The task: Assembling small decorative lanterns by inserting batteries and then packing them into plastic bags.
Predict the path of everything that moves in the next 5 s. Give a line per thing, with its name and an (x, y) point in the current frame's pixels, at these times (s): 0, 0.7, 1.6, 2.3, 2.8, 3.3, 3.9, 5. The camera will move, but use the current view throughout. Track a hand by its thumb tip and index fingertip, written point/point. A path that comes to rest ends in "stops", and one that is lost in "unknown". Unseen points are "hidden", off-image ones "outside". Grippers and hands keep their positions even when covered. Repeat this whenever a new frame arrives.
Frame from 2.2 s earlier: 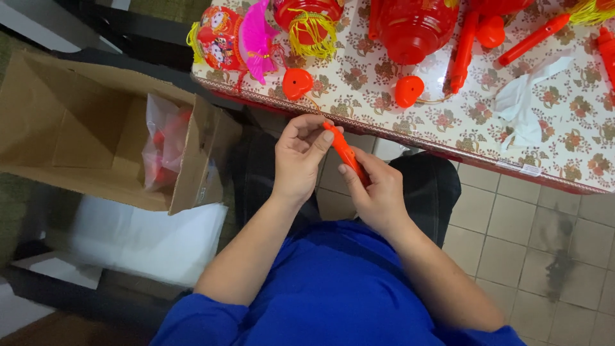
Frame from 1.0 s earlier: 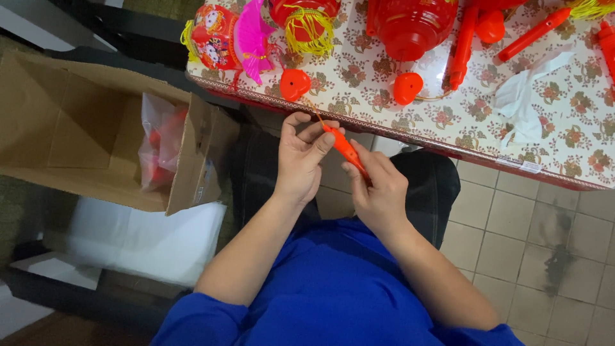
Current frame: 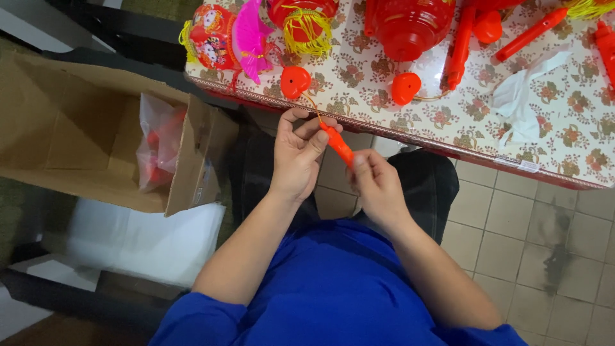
small red lantern with pink top: (221, 37) (221, 37) (221, 37) (221, 37) (221, 37) (221, 37) (212, 120) (242, 141)
red lantern handle tube: (344, 153) (345, 155) (343, 155) (344, 159) (346, 158) (356, 166) (356, 207) (355, 220)
small red handle cap: (324, 126) (325, 124) (326, 128) (330, 132) (333, 133) (344, 139) (343, 188) (346, 204)
red heart-shaped lantern piece: (295, 82) (295, 82) (295, 82) (295, 82) (295, 82) (295, 82) (279, 156) (297, 174)
left hand: (326, 133)/(305, 114) (327, 131)/(307, 117) (334, 133)/(336, 121) (336, 138)/(342, 129) (345, 137)/(345, 126) (233, 114)/(258, 122) (219, 127)/(235, 99) (251, 145)/(263, 112)
right hand: (357, 155)/(345, 166) (357, 152)/(339, 166) (349, 163)/(332, 164) (347, 163)/(330, 159) (350, 156)/(330, 166) (362, 160)/(340, 167) (360, 198)/(341, 209) (360, 217)/(341, 223)

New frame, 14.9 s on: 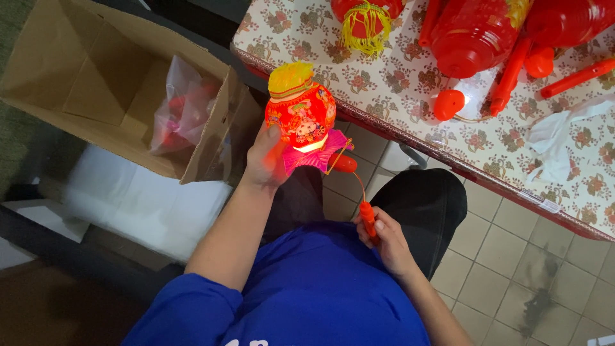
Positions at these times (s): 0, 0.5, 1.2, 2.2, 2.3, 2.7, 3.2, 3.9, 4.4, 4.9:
small red lantern with pink top: (302, 116) (302, 116) (302, 115) (303, 111) (303, 112) (302, 113) (293, 85) (291, 34) (310, 22) (310, 22)
red lantern handle tube: (369, 223) (369, 223) (369, 223) (368, 222) (368, 222) (370, 222) (384, 213) (397, 159) (402, 150) (392, 161)
small red handle cap: (364, 205) (364, 205) (364, 204) (363, 204) (364, 204) (366, 207) (381, 197) (391, 133) (396, 126) (378, 126)
red heart-shaped lantern piece: (345, 163) (345, 163) (345, 162) (345, 162) (345, 163) (345, 163) (347, 150) (368, 76) stops
left hand: (275, 128)/(294, 98) (276, 129)/(293, 98) (276, 129)/(293, 99) (275, 124)/(295, 96) (275, 124)/(294, 95) (274, 125)/(294, 95) (267, 85)/(293, 67) (267, 31)/(266, 28) (339, 130)/(334, 109) (387, 129)/(398, 122)
right hand: (376, 221)/(354, 223) (376, 221)/(354, 223) (377, 221)/(355, 223) (376, 221)/(354, 223) (376, 221)/(354, 222) (380, 217)/(355, 224) (394, 206)/(368, 214) (410, 149)/(383, 168) (416, 143)/(390, 160) (403, 146)/(386, 171)

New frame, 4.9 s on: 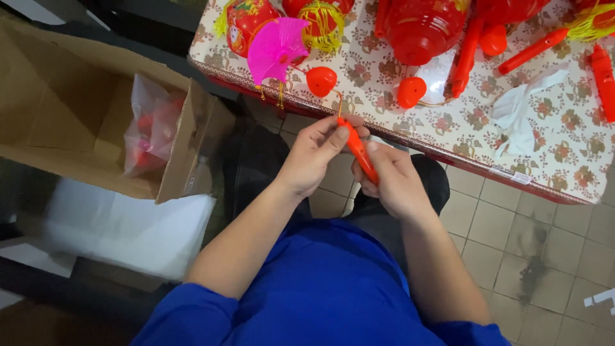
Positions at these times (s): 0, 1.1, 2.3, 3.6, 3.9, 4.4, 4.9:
red lantern handle tube: (361, 156) (382, 132) (373, 127) (377, 125) (381, 128) (397, 129) (378, 146)
small red handle cap: (343, 123) (351, 104) (354, 101) (355, 100) (356, 98) (380, 94) (380, 94)
left hand: (350, 126)/(362, 117) (362, 105)/(366, 96) (366, 102)/(370, 91) (373, 104)/(365, 97) (374, 100)/(361, 101) (363, 91)/(364, 85) (333, 107)/(370, 110)
right hand: (370, 140)/(357, 167) (375, 136)/(386, 116) (378, 134)/(373, 126) (379, 128)/(383, 120) (375, 130)/(389, 117) (388, 128)/(405, 116) (372, 153)/(374, 131)

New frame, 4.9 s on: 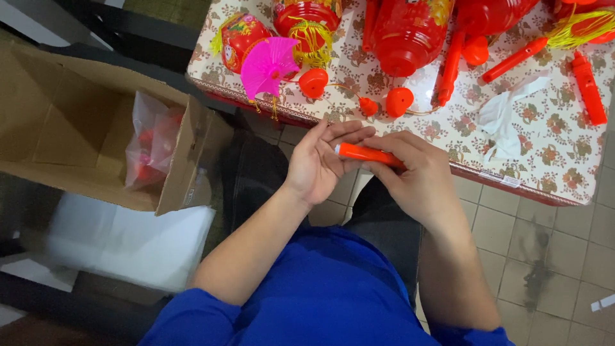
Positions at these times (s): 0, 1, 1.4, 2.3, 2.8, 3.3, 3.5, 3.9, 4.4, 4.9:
red lantern handle tube: (370, 155) (400, 146) (465, 120) (440, 126) (424, 129) (431, 132) stops
blue and white battery: hidden (326, 157) (314, 149) (329, 143) (335, 144) (387, 139) (415, 126) (435, 118) (456, 109) (473, 102)
blue and white battery: hidden (352, 153) (346, 142) (362, 140) (368, 141) (412, 141) (477, 120) (488, 105) stops
left hand: (324, 118)/(360, 120) (345, 153)/(346, 135) (332, 146)/(332, 129) (356, 143)/(353, 126) (361, 142)/(360, 125) (407, 140)/(413, 118) (434, 138)/(431, 112) (446, 127)/(465, 113) (457, 116)/(462, 102) (461, 121)/(473, 94)
right hand: (361, 161)/(362, 140) (396, 153)/(408, 134) (464, 128)/(474, 133) (442, 132)/(449, 124) (422, 132)/(435, 122) (406, 144)/(411, 130) (461, 124)/(466, 116) (474, 109)/(485, 101) (479, 105)/(489, 94) (476, 110)/(491, 93)

